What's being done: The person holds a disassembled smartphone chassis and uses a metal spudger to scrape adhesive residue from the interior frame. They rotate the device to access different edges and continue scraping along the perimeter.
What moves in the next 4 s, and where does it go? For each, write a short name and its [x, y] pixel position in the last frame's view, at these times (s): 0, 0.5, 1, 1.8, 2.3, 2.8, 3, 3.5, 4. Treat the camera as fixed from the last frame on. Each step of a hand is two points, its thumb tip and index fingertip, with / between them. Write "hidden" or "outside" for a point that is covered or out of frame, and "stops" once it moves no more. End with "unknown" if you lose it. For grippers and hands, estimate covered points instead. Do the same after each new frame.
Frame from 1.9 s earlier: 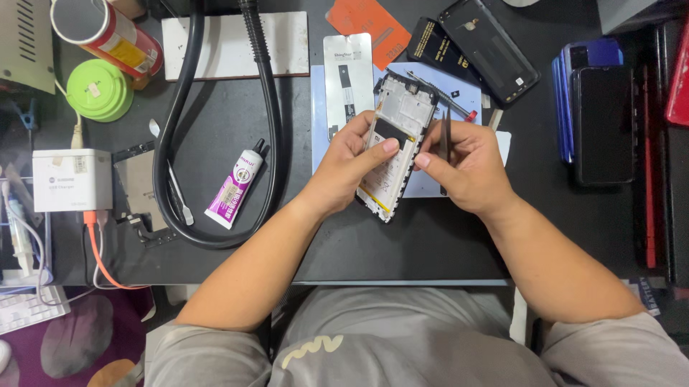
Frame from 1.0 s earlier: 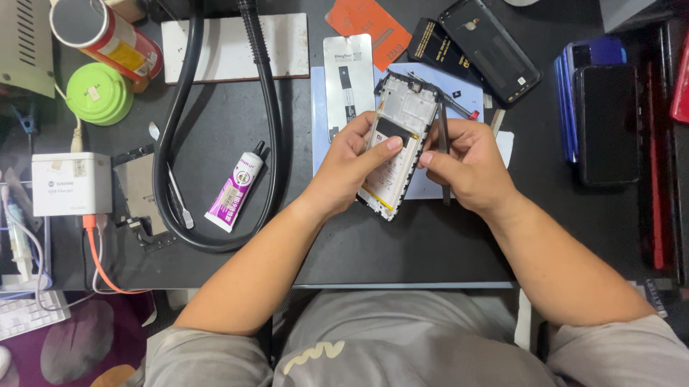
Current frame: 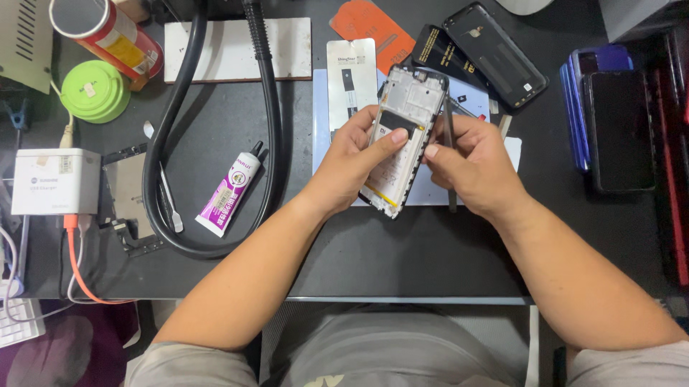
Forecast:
smartphone chassis frame: [403, 141] [406, 145] [410, 153] [405, 154] [407, 158] [407, 164] [406, 166] [408, 164] [338, 94]
dark metal tweezers: [450, 152] [452, 157] [461, 141] [487, 125] [489, 110] [490, 111] [493, 109] [496, 105] [462, 101]
left hand: [401, 132]/[405, 118] [403, 137]/[412, 123] [400, 133]/[423, 151] [402, 139]/[437, 166] [399, 146]/[449, 159] [388, 136]/[450, 158] [387, 134]/[449, 157] [386, 130]/[449, 156] [294, 79]/[368, 56]
right hand: [430, 148]/[422, 148] [435, 148]/[421, 152] [427, 151]/[425, 148] [443, 124]/[454, 126] [451, 103]/[456, 102] [455, 106]/[457, 109] [458, 106]/[459, 108] [464, 105]/[478, 96] [451, 96]/[454, 86]

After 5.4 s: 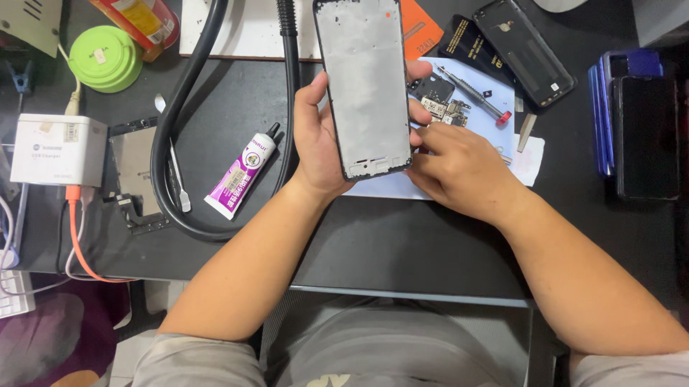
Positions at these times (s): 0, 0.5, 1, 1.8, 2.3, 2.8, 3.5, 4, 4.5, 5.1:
smartphone chassis frame: [363, 86] [358, 90] [375, 94] [356, 93] [356, 90] [339, 80] [335, 82] [330, 77] [343, 76] [353, 80]
left hand: [317, 70]/[416, 64] [328, 82]/[396, 63] [351, 85]/[418, 75] [324, 83]/[388, 65] [330, 84]/[395, 66] [308, 74]/[370, 47] [311, 89]/[371, 54] [303, 83]/[362, 48] [300, 72]/[379, 44] [316, 70]/[389, 53]
right hand: [409, 175]/[413, 166] [397, 170]/[399, 153] [399, 174]/[392, 164] [391, 172]/[389, 158] [393, 175]/[394, 166] [366, 262]/[359, 250] [386, 183]/[381, 170] [378, 217]/[378, 211] [444, 112]/[461, 134] [400, 154]/[403, 148]

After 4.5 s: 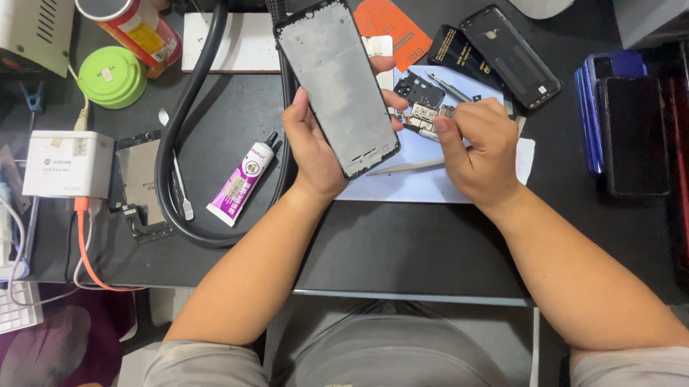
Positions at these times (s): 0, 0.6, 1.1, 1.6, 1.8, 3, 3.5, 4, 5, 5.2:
smartphone chassis frame: [337, 88] [347, 92] [353, 94] [351, 93] [352, 93] [371, 113] [365, 99] [369, 98] [370, 100] [383, 104]
left hand: [297, 85]/[370, 58] [312, 83]/[380, 66] [318, 77]/[392, 70] [316, 74]/[394, 71] [314, 75]/[388, 66] [344, 85]/[402, 87] [329, 78]/[403, 70] [343, 93]/[408, 83] [386, 128]/[404, 86] [388, 131]/[393, 79]
right hand: [434, 120]/[452, 141] [394, 160]/[397, 155] [396, 169]/[397, 161] [404, 160]/[407, 151] [428, 137]/[435, 128] [399, 180]/[399, 170] [423, 150]/[445, 152] [409, 156]/[435, 121] [415, 139]/[427, 131] [431, 132]/[437, 116]

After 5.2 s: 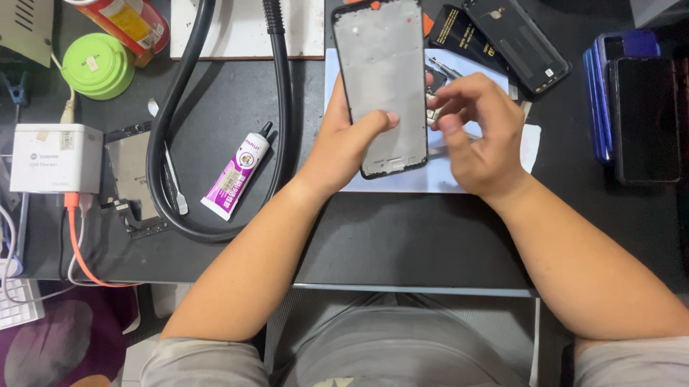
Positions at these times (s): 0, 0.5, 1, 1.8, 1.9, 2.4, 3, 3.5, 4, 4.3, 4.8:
smartphone chassis frame: [382, 88] [405, 89] [406, 79] [406, 86] [406, 85] [431, 72] [391, 104] [409, 96] [383, 118] [384, 119] [356, 108]
left hand: [388, 118]/[393, 60] [413, 113]/[370, 42] [432, 122]/[427, 105] [426, 120]/[424, 115] [423, 118]/[423, 115] [393, 100]/[381, 105] [423, 118]/[370, 41] [346, 73]/[327, 37] [330, 95]/[410, 78] [321, 86]/[410, 82] [272, 74]/[373, 62]
right hand: [434, 118]/[441, 100] [411, 139]/[407, 98] [410, 132]/[436, 98] [405, 134]/[426, 115] [406, 136]/[429, 110] [423, 124]/[433, 87] [407, 150]/[407, 139] [421, 142]/[418, 106] [416, 148]/[399, 132] [412, 159]/[394, 132] [456, 100]/[449, 99]

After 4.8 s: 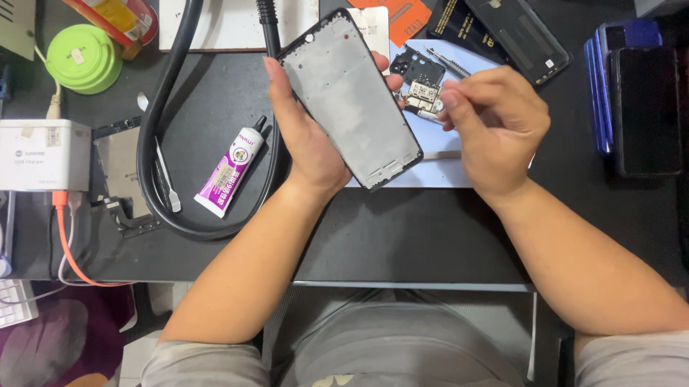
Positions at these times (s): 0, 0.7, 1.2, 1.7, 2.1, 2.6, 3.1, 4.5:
left hand: [260, 65]/[367, 51] [267, 75]/[352, 52] [266, 82]/[354, 58] [283, 95]/[370, 67] [277, 89]/[366, 65] [276, 79]/[365, 62] [258, 71]/[338, 29] [260, 72]/[335, 40]
right hand: [454, 91]/[446, 90] [430, 103]/[432, 104] [408, 119]/[420, 102] [412, 122]/[432, 100] [411, 125]/[434, 104] [410, 124]/[432, 105] [414, 131]/[432, 111] [425, 121]/[442, 107]

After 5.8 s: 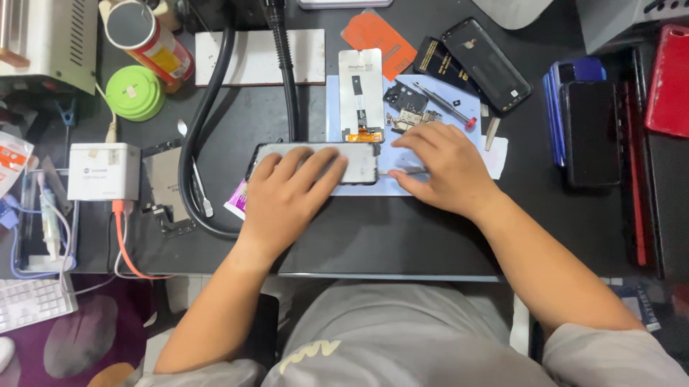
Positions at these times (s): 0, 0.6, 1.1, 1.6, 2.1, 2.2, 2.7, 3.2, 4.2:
smartphone chassis frame: [313, 164] [351, 184] [351, 178] [349, 178] [352, 180] stops
flat metal scalpel-style spudger: [415, 170] [436, 163] [452, 159] [453, 155] [455, 157] [455, 157] [452, 156] [457, 152] [452, 154]
left hand: [326, 184]/[340, 156] [362, 200]/[372, 183] [365, 197]/[385, 168] [362, 197]/[383, 167] [362, 200]/[384, 167] [364, 201]/[384, 170] stops
right hand: [396, 174]/[401, 148] [446, 166]/[433, 148] [440, 179]/[416, 165] [441, 178]/[419, 167] [439, 181]/[419, 166] [440, 181]/[420, 168] [436, 181]/[417, 170] [439, 178]/[418, 169] [431, 182]/[415, 173]

